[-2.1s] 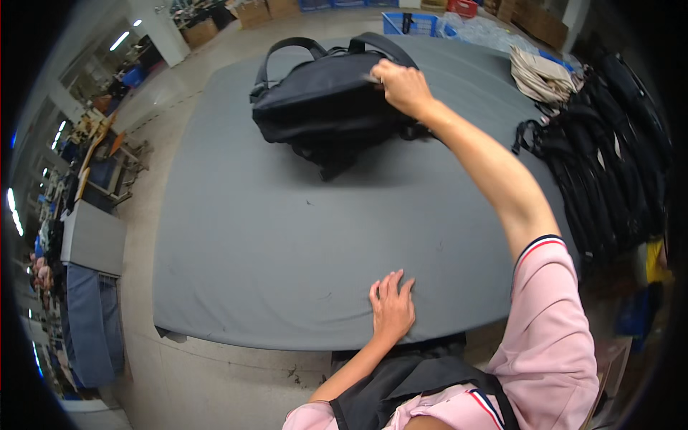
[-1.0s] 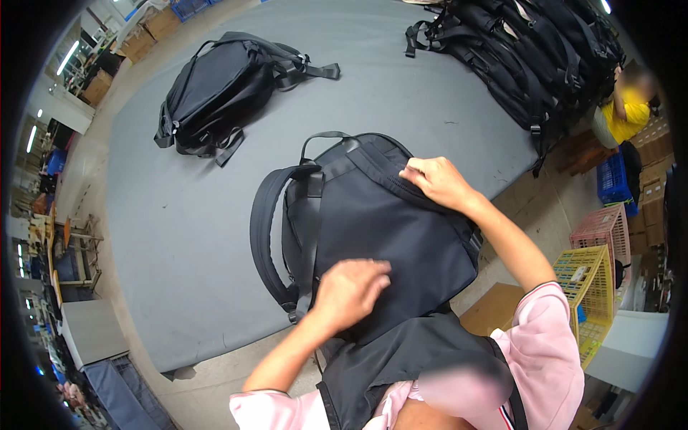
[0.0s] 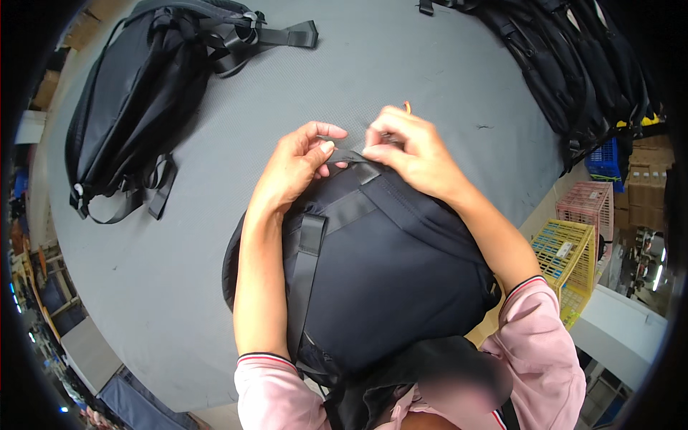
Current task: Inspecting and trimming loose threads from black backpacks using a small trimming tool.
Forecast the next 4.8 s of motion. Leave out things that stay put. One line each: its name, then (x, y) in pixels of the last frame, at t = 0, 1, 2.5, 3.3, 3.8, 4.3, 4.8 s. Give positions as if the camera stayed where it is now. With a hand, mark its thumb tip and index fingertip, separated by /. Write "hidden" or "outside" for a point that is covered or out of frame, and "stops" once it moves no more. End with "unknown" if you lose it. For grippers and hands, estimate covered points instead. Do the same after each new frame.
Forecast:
black backpack: (376, 263) (358, 253) (349, 249) (346, 260) (354, 255) stops
thread snips with orange cord: (389, 140) (376, 155) (385, 145) (363, 161) (386, 132) (378, 143) (403, 119)
left hand: (331, 148)/(343, 136) (334, 144)/(343, 129) (337, 164)/(351, 134) (335, 147)/(339, 118) stops
right hand: (366, 152)/(373, 146) (383, 162)/(374, 145) (380, 154)/(372, 144) (370, 160)/(359, 151) (381, 141)/(375, 125) (391, 145)/(369, 133) (398, 142)/(390, 123)

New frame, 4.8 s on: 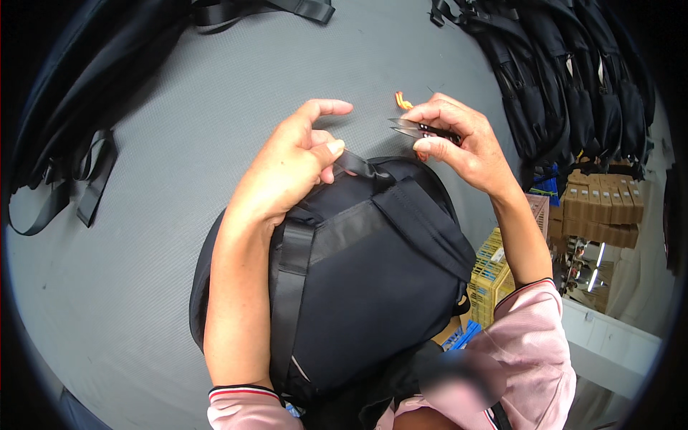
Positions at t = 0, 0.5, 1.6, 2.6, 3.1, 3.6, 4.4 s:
black backpack: (353, 274) (364, 282) (385, 311) (382, 306) (378, 301) (378, 297) (379, 292)
thread snips with orange cord: (424, 130) (467, 249) (374, 203) (370, 224) (367, 222) (318, 130) (317, 141)
left hand: (342, 146)/(348, 113) (345, 147)/(349, 118) (332, 309)/(306, 326) (303, 311)/(314, 312) (299, 318)/(309, 311) (304, 231)/(257, 194) (305, 205)/(304, 195)
right hand: (412, 153)/(406, 131) (433, 255)/(453, 241) (357, 216)/(347, 204) (372, 232)/(380, 216) (367, 231)/(374, 216) (315, 148)/(312, 132) (316, 170)/(312, 144)

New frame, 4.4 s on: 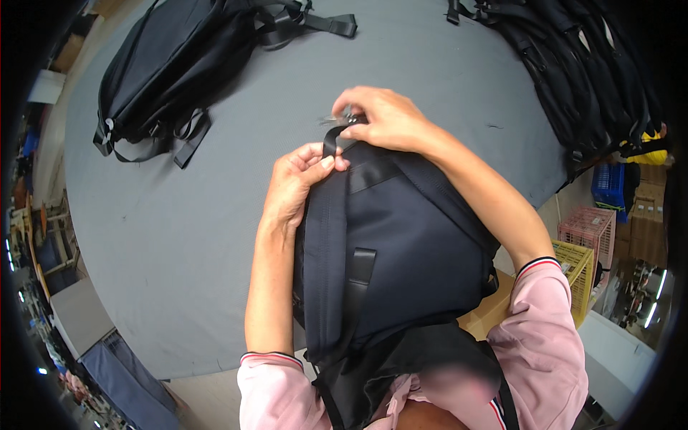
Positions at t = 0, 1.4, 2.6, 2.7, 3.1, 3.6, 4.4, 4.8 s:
black backpack: (396, 236) (401, 233) (405, 243) (407, 244) (409, 240) (406, 240) stops
thread snips with orange cord: (348, 116) (434, 124) (489, 270) (502, 263) (521, 240) (521, 236) (437, 181) (439, 184)
left hand: (337, 156)/(338, 151) (328, 154)/(321, 145) (388, 191)/(397, 137) (389, 190)/(388, 139) (393, 189)/(389, 140) (393, 185)/(390, 145) (398, 186)/(392, 163) (392, 187)/(389, 156)
right hand: (348, 135)/(346, 119) (422, 131)/(432, 122) (463, 281)/(488, 272) (479, 274)/(501, 266) (504, 252)/(508, 248) (499, 239)/(507, 226) (437, 191)/(442, 175) (443, 190)/(450, 176)

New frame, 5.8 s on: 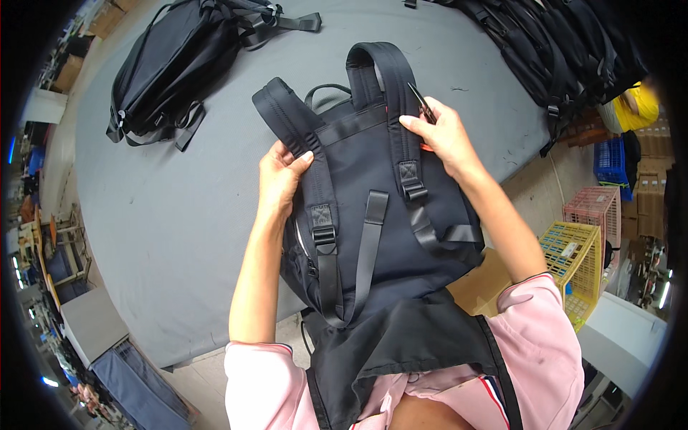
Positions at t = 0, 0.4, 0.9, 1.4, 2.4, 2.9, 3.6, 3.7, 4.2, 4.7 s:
black backpack: (376, 199) (372, 202) (393, 214) (408, 230) (397, 218) (392, 224) stops
thread snips with orange cord: (425, 107) (408, 120) (345, 195) (365, 199) (393, 255) (388, 266) (402, 268) (415, 267) (482, 306) (374, 262)
left hand: (313, 154)/(306, 136) (293, 117)/(287, 110) (301, 139)/(305, 136) (372, 273)/(338, 256) (366, 278)/(353, 246) (358, 293)/(350, 262) (365, 295)/(358, 266) (366, 295)/(357, 267) (372, 290)/(355, 259) (311, 284)/(331, 272)
right hand: (401, 119)/(410, 112) (393, 126)/(405, 101) (330, 208)/(333, 204) (349, 218)/(351, 228) (403, 259)/(397, 241) (399, 269)/(392, 253) (399, 271)/(400, 257) (402, 275)/(407, 256) (446, 315)/(450, 312) (348, 259)/(320, 248)

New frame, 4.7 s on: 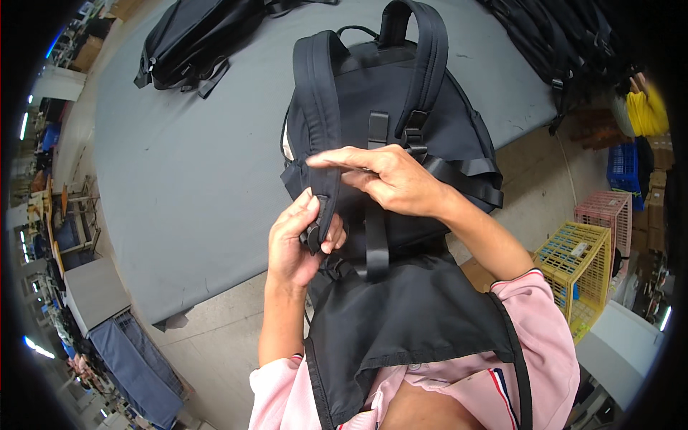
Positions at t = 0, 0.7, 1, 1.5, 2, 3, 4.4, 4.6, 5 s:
black backpack: (387, 140) (383, 148) (377, 143) (375, 140) (380, 146) (372, 144) (392, 139) (390, 141) (384, 144)
thread snips with orange cord: (371, 172) (390, 124) (373, 175) (367, 176) (347, 204) (383, 184) (402, 165) (398, 182) (395, 182)
left hand: (308, 196)/(329, 190) (322, 185)/(326, 170) (309, 179)/(323, 163) (317, 181)/(330, 169) (320, 124)/(311, 118) (275, 130)/(267, 135) (357, 185)/(367, 173) (354, 185)/(363, 178) (345, 184)/(352, 177)
right hand: (346, 171)/(318, 149) (362, 128)/(353, 128) (366, 185)/(366, 162) (361, 181)/(361, 164) (347, 219)/(328, 187) (369, 188)/(378, 179) (390, 169)/(397, 156) (398, 191)/(400, 169) (402, 190)/(397, 170)

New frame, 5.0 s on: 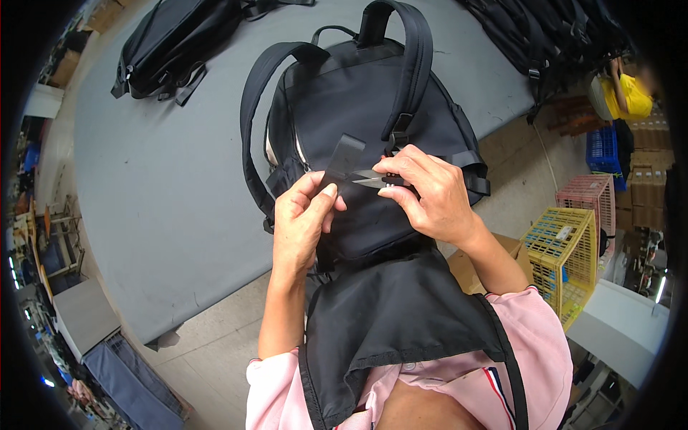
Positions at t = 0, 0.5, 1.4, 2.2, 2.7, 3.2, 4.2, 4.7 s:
black backpack: (371, 142) (368, 147) (367, 149) (369, 147) (368, 146) (366, 146) (361, 158) (366, 163)
thread snips with orange cord: (384, 180) (379, 188) (384, 193) (389, 192) (380, 175) (404, 158) (401, 221) (395, 257)
left hand: (333, 185)/(340, 177) (335, 190)/(342, 185) (335, 191)/(342, 191) (337, 191)/(343, 190) (334, 195)/(346, 177) (328, 177)/(346, 190) (249, 147)/(243, 127) (319, 229)/(308, 208)
right hand: (390, 187)/(386, 167) (387, 194)/(380, 176) (382, 198)/(379, 182) (381, 197)/(384, 182) (365, 190)/(354, 161) (374, 157)/(379, 153) (377, 224)/(381, 205) (396, 242)/(380, 229)

